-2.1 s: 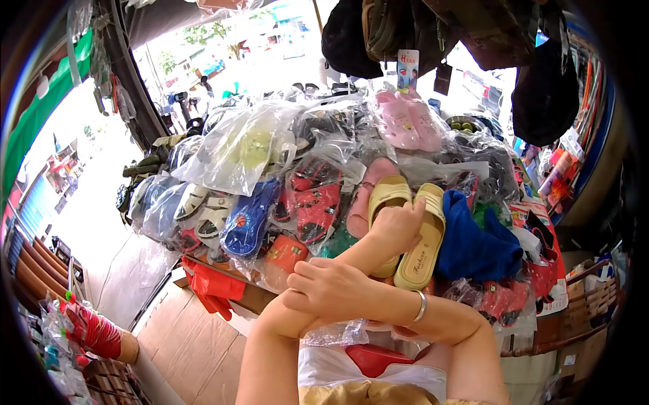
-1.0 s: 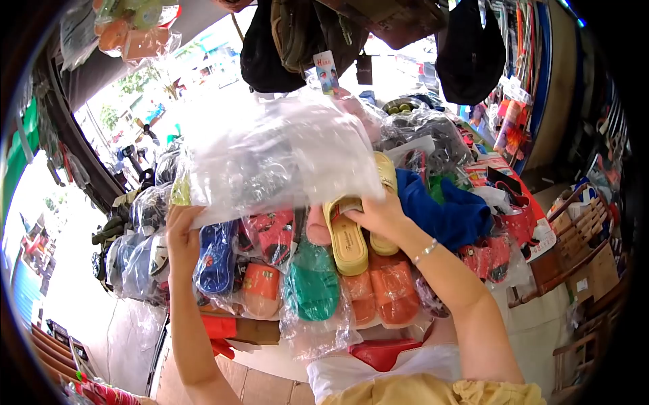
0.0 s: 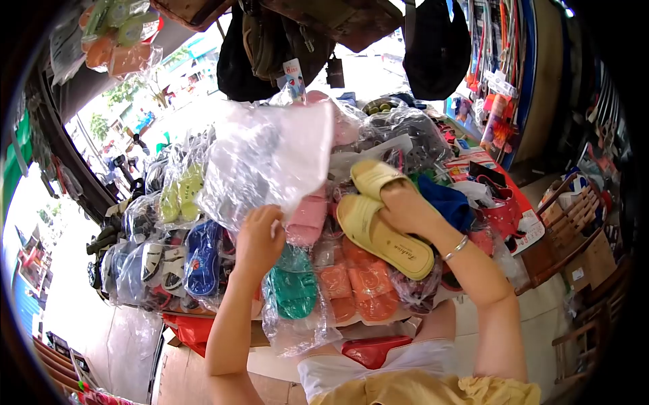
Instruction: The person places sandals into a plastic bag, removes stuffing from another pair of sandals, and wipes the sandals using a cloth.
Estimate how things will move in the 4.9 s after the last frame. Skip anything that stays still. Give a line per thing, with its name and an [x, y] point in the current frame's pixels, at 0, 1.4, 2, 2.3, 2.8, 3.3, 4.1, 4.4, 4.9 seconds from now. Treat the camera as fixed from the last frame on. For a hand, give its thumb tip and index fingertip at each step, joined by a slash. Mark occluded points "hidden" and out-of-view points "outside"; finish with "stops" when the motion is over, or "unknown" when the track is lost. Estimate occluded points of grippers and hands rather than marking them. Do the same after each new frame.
pair of yellow sandals: [383, 218] [401, 215] [384, 244] [350, 255] [368, 231] [358, 216] [336, 197] [337, 189] [344, 197]
clear plastic zip bag: [269, 162] [274, 199] [275, 197] [284, 176] [294, 180] [326, 181] [312, 198] [323, 190] [325, 188]
left hand: [280, 224]/[278, 218] [307, 262]/[305, 252] [292, 240]/[289, 236] [273, 229]/[270, 225] [299, 262]/[307, 256] [350, 264]/[353, 249] [364, 294]/[378, 272] [327, 285]/[329, 267] [305, 267]/[299, 242]
right hand: [381, 206]/[384, 194] [411, 207]/[402, 188] [396, 254]/[383, 225] [359, 249]/[342, 230] [387, 229]/[370, 204] [363, 230]/[364, 204] [341, 186]/[342, 173] [340, 174]/[342, 161] [344, 174]/[345, 164]

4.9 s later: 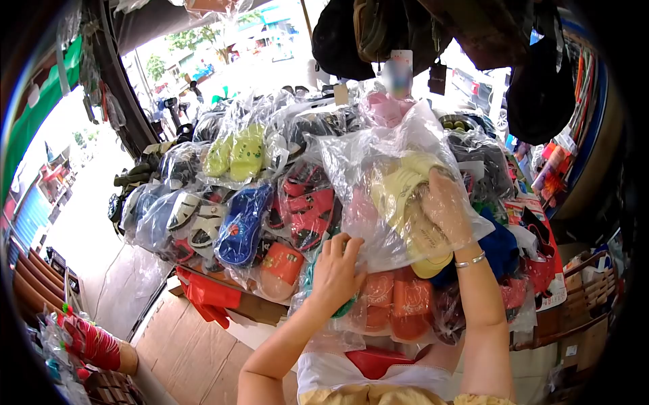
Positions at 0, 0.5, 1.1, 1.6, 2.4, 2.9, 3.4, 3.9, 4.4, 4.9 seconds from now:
pair of yellow sandals: [414, 208] [420, 211] [401, 207] [411, 215] [411, 215] [411, 215] [411, 215] [411, 215] [410, 216] [427, 217]
clear plastic zip bag: [401, 192] [413, 206] [415, 211] [414, 227] [425, 229] [418, 230] [409, 232] [410, 225] [403, 219] [421, 230]
left hand: [358, 268]/[362, 241] [377, 282]/[397, 257] [353, 288]/[372, 272] [343, 311]/[352, 296] [341, 304]/[343, 298] [345, 301]/[344, 300] [321, 294]/[316, 291] [312, 269]/[318, 250] [390, 230]/[370, 191] [357, 195]/[362, 155]
right hand: [424, 185]/[428, 175] [433, 192]/[437, 176] [410, 183]/[411, 169] [405, 311]/[395, 296] [363, 305]/[368, 296] [380, 305]/[382, 302] [438, 280]/[441, 278] [470, 264]/[481, 225] [436, 200]/[433, 196] [485, 191]/[493, 193]

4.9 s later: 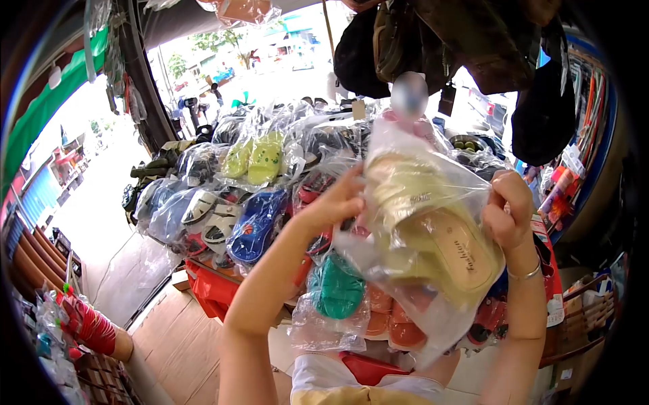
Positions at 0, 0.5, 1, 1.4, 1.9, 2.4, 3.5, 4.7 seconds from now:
pair of yellow sandals: [428, 228] [343, 197] [224, 158] stops
clear plastic zip bag: [421, 238] [350, 200] [228, 158] stops
red sandal with black insole: [540, 275] [540, 275] [540, 275] [540, 275] [540, 287] [567, 266] [430, 239] [430, 239]
red sandal with black insole: hidden hidden hidden hidden [529, 286] [550, 274] [380, 254] [393, 243]
crumpled white plastic stuffing: hidden hidden hidden hidden [525, 260] [561, 252] [387, 224] [399, 211]
blue cloth: [497, 263] [497, 263] [497, 263] [497, 263] [497, 263] [497, 263] [477, 263] [484, 262]
left hand: [365, 202]/[373, 168] [278, 195]/[309, 183] [208, 181]/[218, 181] [222, 158]/[209, 157] [392, 249]/[401, 220] [392, 246]/[397, 222] [394, 244]/[394, 222] [415, 246]/[415, 236]
right hand: [481, 205]/[486, 207] [481, 196]/[481, 185] [478, 225]/[477, 218] [497, 223]/[499, 212] [538, 278]/[546, 269] [558, 264]/[565, 274] [449, 233]/[451, 225] [460, 225]/[462, 213]

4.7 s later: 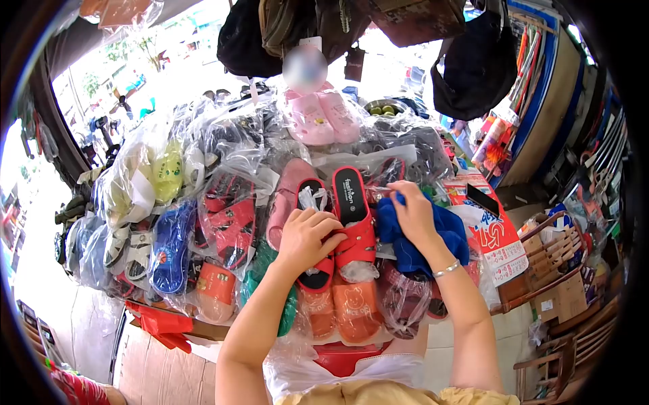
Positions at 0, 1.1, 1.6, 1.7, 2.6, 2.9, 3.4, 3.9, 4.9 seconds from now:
crumpled white plastic stuffing: [313, 200] [286, 180] [310, 235] [310, 235] [310, 235] [310, 235] [263, 214] [359, 178] [506, 222]
crumpled clear plastic stuffing: [358, 270] [358, 270] [364, 271] [362, 273] [353, 231] [350, 217] [311, 173] [391, 143] [509, 217]
left hand: [341, 238]/[337, 227] [235, 118]/[236, 120] [358, 286]/[368, 274] [354, 283]/[365, 271] [339, 225]/[337, 225] [345, 215]/[343, 211] [289, 165]/[281, 162] [338, 186]/[327, 154] [428, 282]/[450, 260]
right hand: [389, 201]/[389, 188] [377, 201]/[376, 196] [381, 201]/[380, 193] [382, 200]/[381, 194] [382, 201]/[380, 195] [383, 200]/[381, 195] [339, 236]/[375, 163] [388, 156]/[398, 127] [503, 222]/[509, 209]

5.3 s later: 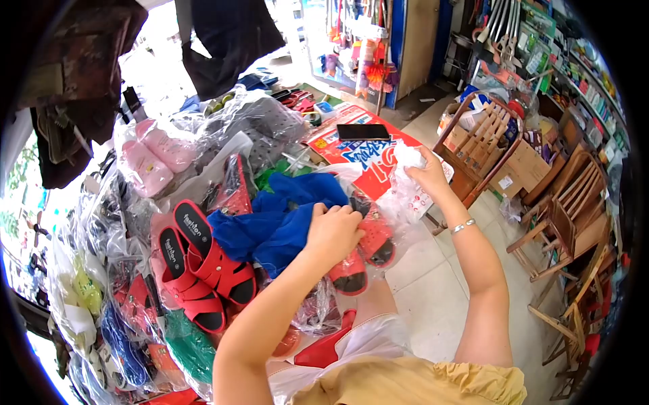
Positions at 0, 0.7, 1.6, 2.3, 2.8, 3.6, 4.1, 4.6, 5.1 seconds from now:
blue cloth: [279, 221] [279, 221] [279, 221] [221, 225] [220, 215] [232, 216] [259, 201] [238, 211] [226, 220]
bagged pair of red sandals: [363, 248] [350, 228] [357, 241] [362, 219] stops
left hand: [358, 234]/[352, 223] [327, 219]/[319, 215] [331, 246]/[331, 215] [200, 279]/[190, 275] [198, 280]/[191, 279] [200, 278]/[190, 278] [203, 274]/[193, 274] stops
right hand: [405, 169]/[407, 153] [338, 213]/[335, 183] [362, 199]/[353, 181] [172, 236]/[161, 226] [184, 198]/[172, 193] [192, 230]/[178, 229] [191, 219]/[183, 211] [193, 231]/[179, 227] [192, 212]/[185, 204]

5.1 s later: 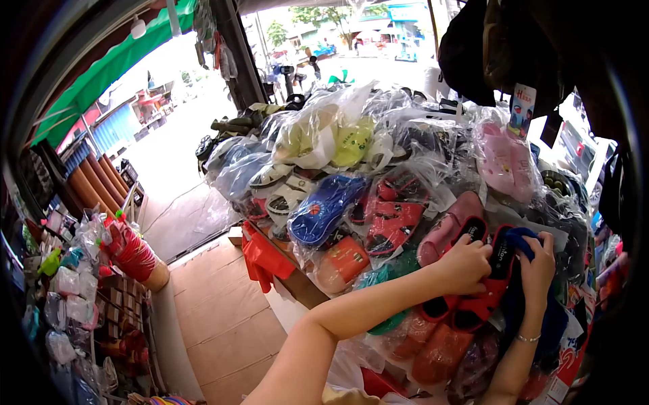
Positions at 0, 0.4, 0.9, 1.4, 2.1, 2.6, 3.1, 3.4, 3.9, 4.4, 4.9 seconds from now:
red sandal with black insole: [489, 278] [491, 273] [486, 268] [485, 265] [482, 273] [484, 271] [485, 263] [483, 260] [510, 197] [482, 239] [481, 237]
blue cloth: [532, 283] [537, 284] [531, 282] [530, 286] [530, 294] [535, 297] [529, 308] [527, 304] [540, 297] [536, 303] [530, 310]
left hand: [485, 290]/[481, 275] [489, 273]/[483, 263] [485, 266]/[482, 255] [480, 254]/[476, 247] [477, 262]/[482, 252] [481, 251]/[479, 248] [482, 250]/[479, 246] [475, 243]/[472, 240] [495, 170]/[495, 170] [497, 267]/[508, 245] [488, 259]/[497, 227]
right hand: [523, 248]/[525, 238] [526, 254]/[531, 238] [508, 253]/[512, 240] [507, 262]/[512, 244] [492, 280]/[493, 258] [508, 274]/[512, 253] [500, 284]/[500, 272] [501, 290]/[502, 271] [553, 267]/[565, 243] [528, 252]/[540, 231] [515, 259]/[520, 247]

